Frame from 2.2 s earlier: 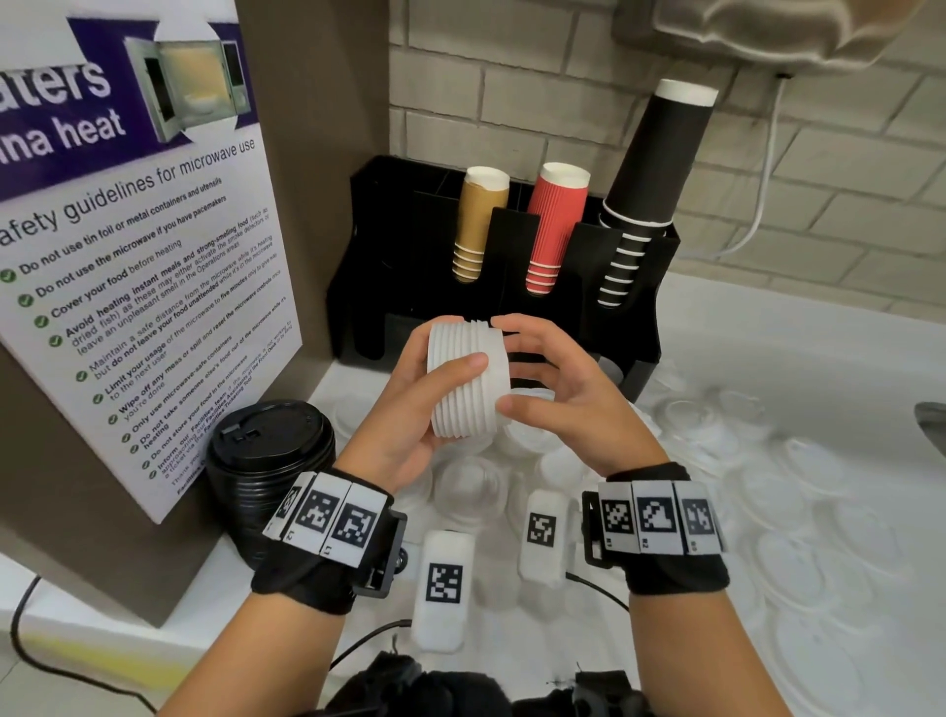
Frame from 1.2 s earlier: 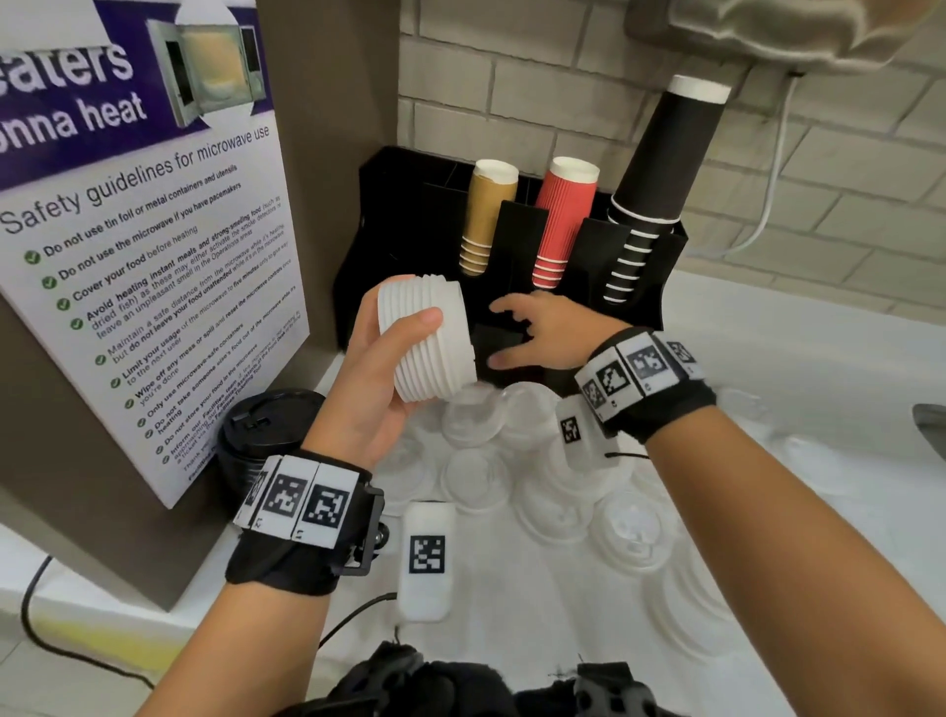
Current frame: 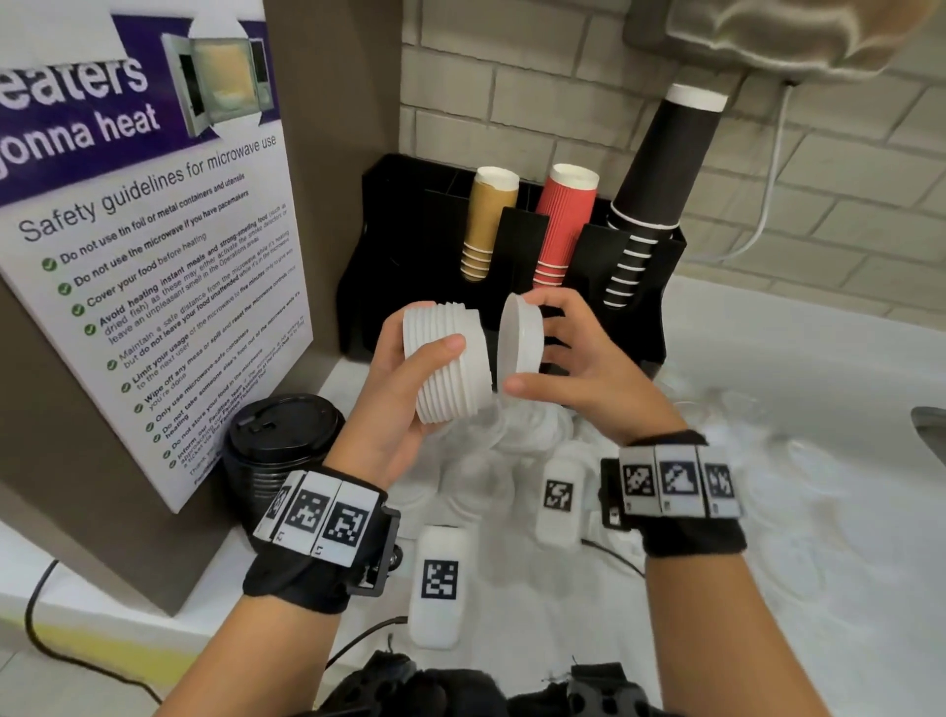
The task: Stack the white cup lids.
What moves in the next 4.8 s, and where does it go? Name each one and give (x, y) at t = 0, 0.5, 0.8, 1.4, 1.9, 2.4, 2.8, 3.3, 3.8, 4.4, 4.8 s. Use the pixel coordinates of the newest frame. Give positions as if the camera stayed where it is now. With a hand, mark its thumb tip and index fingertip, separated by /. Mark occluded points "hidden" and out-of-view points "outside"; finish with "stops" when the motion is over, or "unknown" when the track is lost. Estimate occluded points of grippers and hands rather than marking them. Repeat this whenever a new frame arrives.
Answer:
stack of white cup lids: (446, 362) (463, 370) (461, 371) (443, 354) (442, 356) (471, 375) (482, 386) (504, 426) (519, 509) (497, 559) (505, 540)
white cup lid: (519, 343) (503, 363) (499, 364) (474, 348) (474, 346) (504, 363) hidden hidden hidden hidden hidden
white cup lid: hidden hidden hidden (528, 420) (524, 409) (541, 363) (520, 381) (517, 414) (535, 490) (513, 534) (514, 522)
left hand: (458, 341)/(445, 304) (472, 352)/(459, 309) (471, 357)/(459, 311) (446, 346)/(430, 303) (448, 348)/(434, 303) (482, 364)/(472, 332) (485, 374)/(478, 341) (465, 378)/(514, 390) (524, 460)/(540, 478) (507, 506)/(520, 529) (507, 558)/(500, 479)
right hand: (502, 384)/(520, 303) (479, 408)/(493, 312) (474, 411)/(490, 312) (522, 414)/(515, 371) (529, 427)/(501, 369) (545, 391)/(537, 334) (527, 398)/(531, 331) (496, 443)/(528, 377) (503, 561)/(523, 455) (484, 615)/(496, 495) (490, 598)/(513, 477)

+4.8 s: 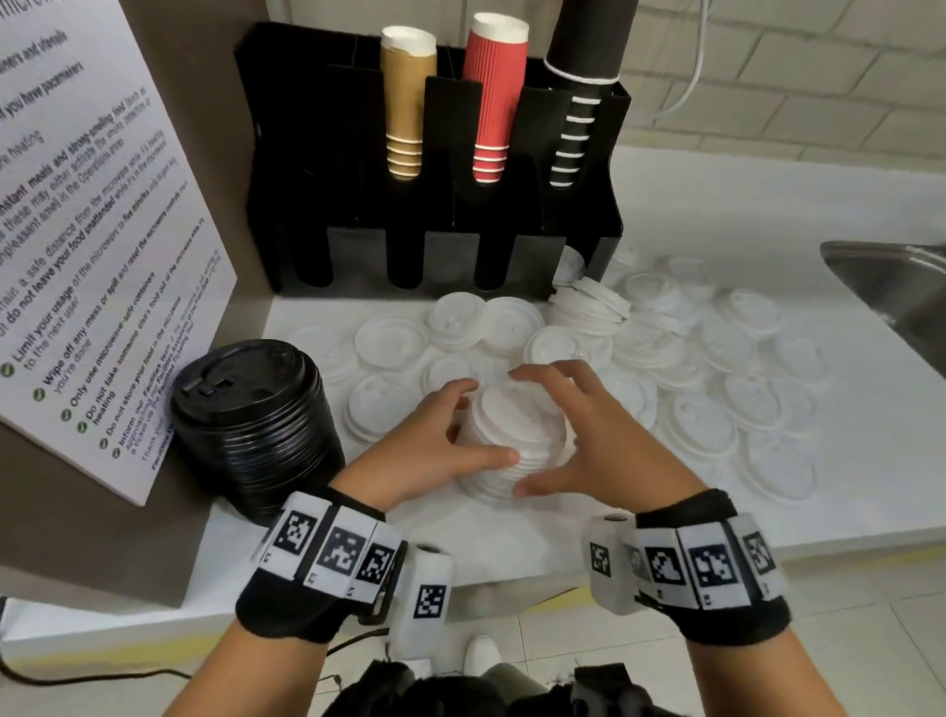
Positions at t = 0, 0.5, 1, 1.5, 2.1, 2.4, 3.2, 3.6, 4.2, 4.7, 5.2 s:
stack of white cup lids: (510, 439) (506, 441) (506, 445) (507, 449) (511, 445) (512, 445) (513, 449) (515, 450) (519, 450) (521, 448) (533, 445)
white cup lid: (516, 420) (507, 433) (507, 438) (509, 441) (511, 436) (512, 436) (514, 440) (516, 440) (519, 441) hidden hidden
white cup lid: (510, 324) (510, 324) (510, 324) (485, 332) (540, 271) (501, 299) (407, 307) stops
small white cup lid: (556, 349) (556, 349) (556, 349) (556, 349) (556, 349) (556, 349) (556, 360) (507, 318) stops
white cup lid: hidden hidden hidden hidden hidden hidden hidden (543, 380) (535, 348) (559, 410) (543, 436)
left hand: (517, 454)/(488, 384) (514, 497)/(483, 396) (513, 504)/(492, 399) (516, 505)/(493, 401) (519, 501)/(496, 396) (522, 502)/(496, 399) (518, 506)/(498, 402) (523, 508)/(501, 403) (526, 513)/(501, 395) (539, 500)/(505, 398) (545, 499)/(520, 404)
right hand: (509, 494)/(506, 378) (518, 482)/(523, 400) (523, 333)/(527, 300) (507, 361)/(480, 301) (542, 302)/(521, 236) (513, 322)/(494, 266) (568, 408)/(527, 323) (522, 346)/(499, 261) (532, 377)/(505, 315) (553, 437)/(532, 358) (538, 485)/(511, 398)

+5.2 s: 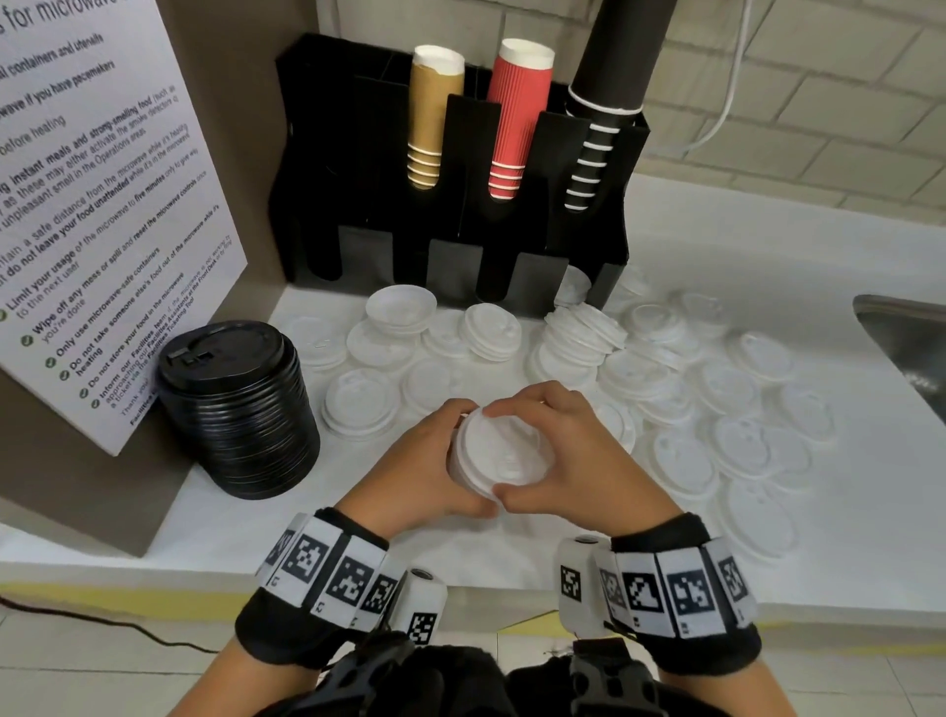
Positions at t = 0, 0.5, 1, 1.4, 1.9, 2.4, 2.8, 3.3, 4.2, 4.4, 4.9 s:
stack of white cup lids: (497, 457) (504, 457) (504, 458) (505, 459) (511, 461) (521, 461) (529, 454) (537, 448) stops
white cup lid: (501, 448) (507, 449) (508, 448) (509, 450) (517, 452) (527, 452) (536, 445) hidden hidden hidden hidden
white cup lid: (613, 421) (613, 421) (581, 429) (569, 390) (606, 413) (593, 408) (612, 374) (550, 431) (545, 434) (544, 436) hidden
white cup lid: (683, 460) (683, 460) (683, 460) (683, 460) (683, 460) (683, 460) (683, 460) (683, 460) (679, 457) (675, 443) (566, 433)
left hand: (501, 512)/(491, 415) (503, 517)/(492, 399) (503, 515)/(492, 403) (506, 514)/(494, 416) (512, 516)/(502, 415) (516, 517)/(511, 414) (526, 507)/(518, 408) (547, 500)/(528, 404) (553, 502)/(529, 395) (550, 501)/(527, 398) (549, 499)/(530, 406)
right hand: (493, 496)/(481, 408) (603, 415)/(610, 374) (577, 458)/(572, 384) (551, 403)/(561, 350) (620, 435)/(621, 392) (596, 441)/(590, 371) (603, 398)/(597, 345) (546, 470)/(546, 418) (653, 481)/(675, 422) (651, 465)/(674, 406) (552, 453)/(557, 394)

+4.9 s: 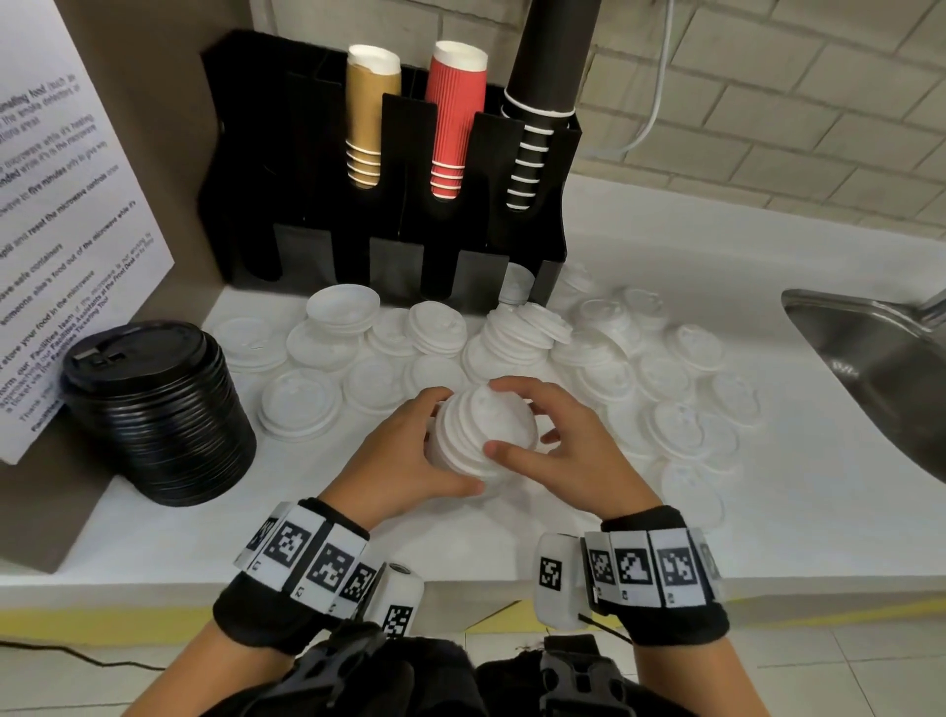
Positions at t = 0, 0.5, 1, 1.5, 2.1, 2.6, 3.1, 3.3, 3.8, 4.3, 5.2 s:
stack of white cup lids: (479, 441) (480, 438) (480, 437) (481, 436) (475, 436) (483, 436) (491, 433) (492, 430) (495, 430) stops
white cup lid: (631, 427) (631, 427) (581, 413) (571, 408) stops
white cup lid: (593, 483) (593, 483) (593, 483) (591, 476) (515, 417) (488, 424) (494, 423) (496, 420) (499, 419) hidden hidden
white cup lid: (690, 495) (690, 495) (690, 495) (690, 495) (690, 495) (690, 495) (690, 495) (690, 495) (664, 485) (591, 409) (538, 413)
left hand: (487, 490)/(468, 399) (486, 490)/(469, 400) (486, 489)/(467, 401) (487, 490)/(466, 392) (490, 489)/(469, 396) (494, 488)/(473, 396) (504, 486)/(490, 391) (503, 483)/(490, 386) (506, 480)/(489, 382) (518, 483)/(486, 394) (519, 477)/(492, 393)
right hand: (487, 444)/(491, 386) (474, 458)/(475, 388) (576, 468)/(599, 387) (564, 506)/(596, 413) (498, 438)/(508, 380) (470, 462)/(462, 402) (590, 440)/(611, 410) (645, 495)/(691, 459) (628, 505)/(659, 450) (543, 431)/(549, 384) (489, 460)/(482, 392)

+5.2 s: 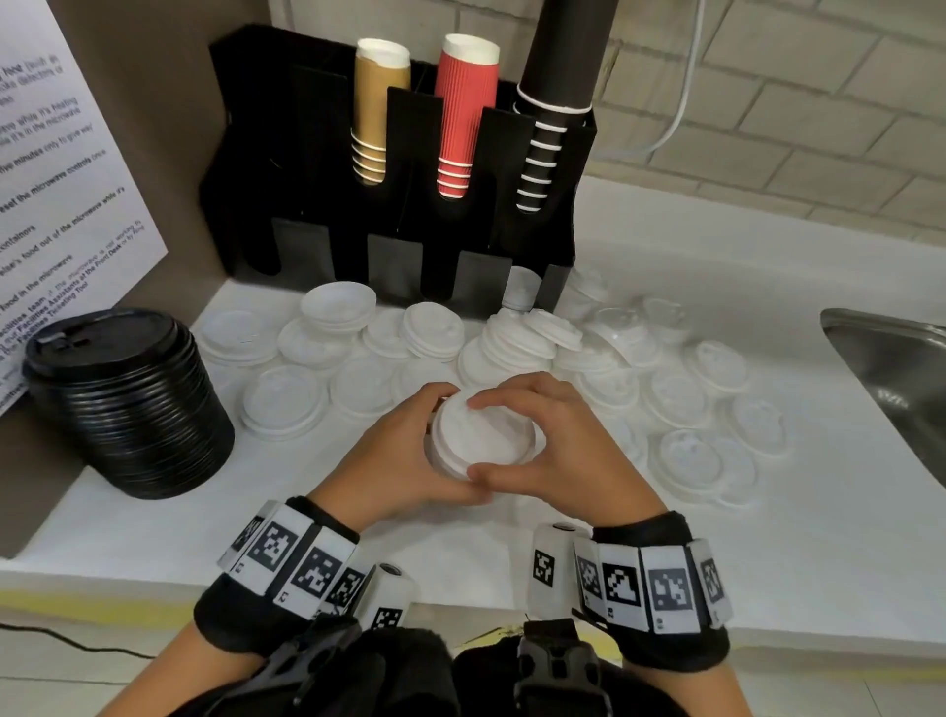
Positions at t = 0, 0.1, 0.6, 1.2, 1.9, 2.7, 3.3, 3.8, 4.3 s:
white cup lid: (622, 442) (617, 445) (600, 456) (613, 427) (479, 422) stops
right hand: (464, 475)/(464, 401) (495, 436)/(502, 381) (582, 486)/(602, 463) (586, 453)/(608, 388) (462, 457)/(477, 363) (497, 385)/(503, 315) (564, 373)/(526, 325) (519, 401)/(483, 338) (522, 390)/(486, 328)

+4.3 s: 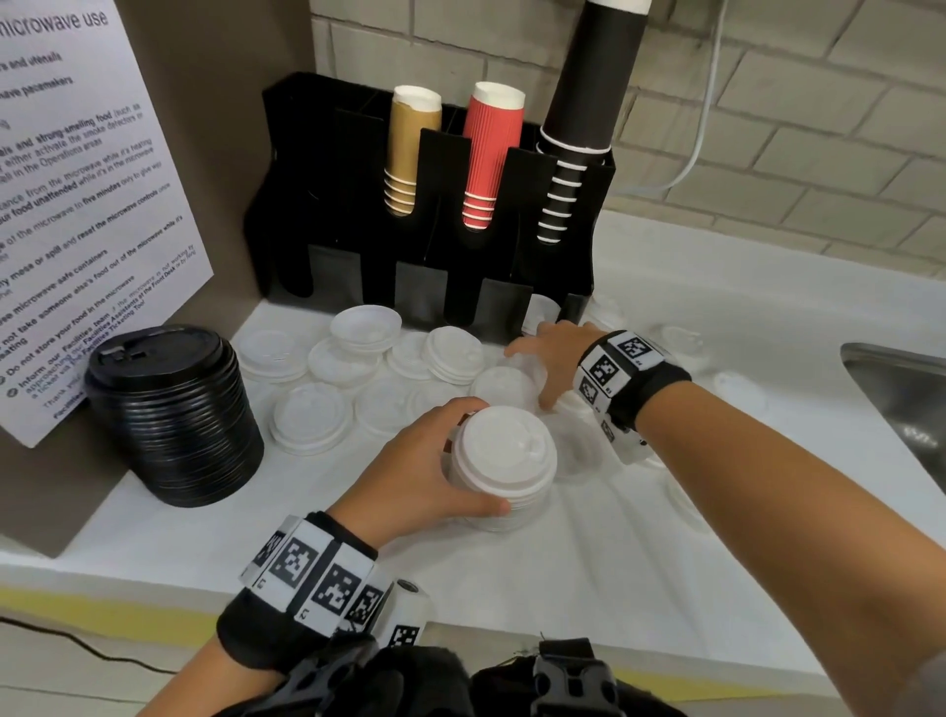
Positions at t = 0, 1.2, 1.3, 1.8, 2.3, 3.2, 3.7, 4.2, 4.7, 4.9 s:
stack of white cup lids: (503, 461) (505, 464) (505, 465) (509, 458) (512, 464) (516, 466) (520, 464) (523, 462) (528, 462) (531, 460)
white cup lid: (526, 370) (565, 331) (558, 385) (514, 446) (517, 447) (521, 448) (524, 448) hidden hidden hidden
small white cup lid: hidden hidden hidden hidden (567, 372) (541, 381) (547, 389) stops
white cup lid: hidden hidden hidden hidden hidden hidden (575, 331) (537, 440) stops
left hand: (513, 508)/(498, 412) (514, 511)/(501, 405) (516, 513)/(500, 394) (519, 511)/(482, 364) (526, 511)/(517, 411) (527, 507)/(522, 415) (528, 507)/(521, 412) (530, 516)/(511, 383) (537, 516)/(501, 371) (545, 518)/(535, 405)
right hand: (540, 415)/(506, 353) (566, 344)/(569, 288) (558, 393)/(554, 334) (493, 484)/(486, 419) (510, 464)/(513, 418) (532, 407)/(545, 358) (567, 314)/(561, 304) (532, 461)/(534, 417) (516, 481)/(516, 433) (512, 486)/(524, 425)

